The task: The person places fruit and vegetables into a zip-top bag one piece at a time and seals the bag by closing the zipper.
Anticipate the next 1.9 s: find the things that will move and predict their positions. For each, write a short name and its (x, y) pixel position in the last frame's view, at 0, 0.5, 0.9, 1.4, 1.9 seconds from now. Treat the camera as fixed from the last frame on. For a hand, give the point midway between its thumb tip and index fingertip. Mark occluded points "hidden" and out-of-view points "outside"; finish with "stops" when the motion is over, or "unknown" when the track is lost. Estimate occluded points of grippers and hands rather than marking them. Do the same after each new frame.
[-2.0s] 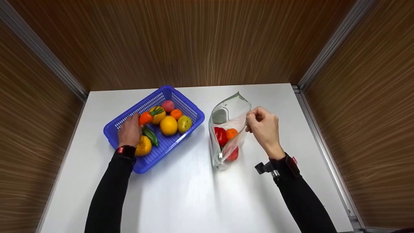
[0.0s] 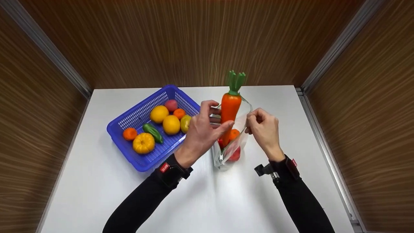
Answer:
carrot with green top: hidden (227, 121) (228, 141) stops

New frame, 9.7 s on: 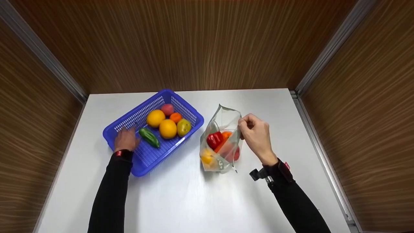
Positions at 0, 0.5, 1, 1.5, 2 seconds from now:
small orange tangerine: hidden hidden hidden (136, 132) (144, 123)
left hand: (140, 132) (136, 137) (139, 138) (139, 130) (148, 120)

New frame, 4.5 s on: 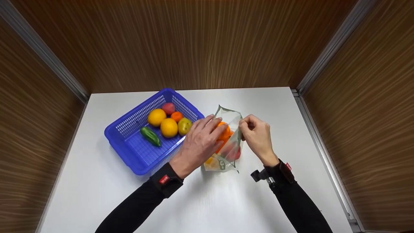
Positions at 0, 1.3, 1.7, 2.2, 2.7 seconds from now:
clear zip-top bag: (226, 142) (229, 133) (228, 135) stops
left hand: (228, 133) (208, 127) (207, 119) (197, 118) (188, 137)
right hand: (244, 123) (252, 126) (263, 124) (261, 119) (262, 117)

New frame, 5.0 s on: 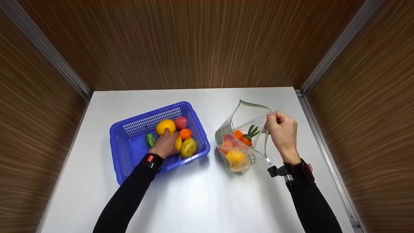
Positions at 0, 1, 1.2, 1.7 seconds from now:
large yellow citrus fruit: (175, 143) (174, 146) (174, 144) (179, 129)
left hand: (182, 140) (181, 144) (180, 142) (185, 127)

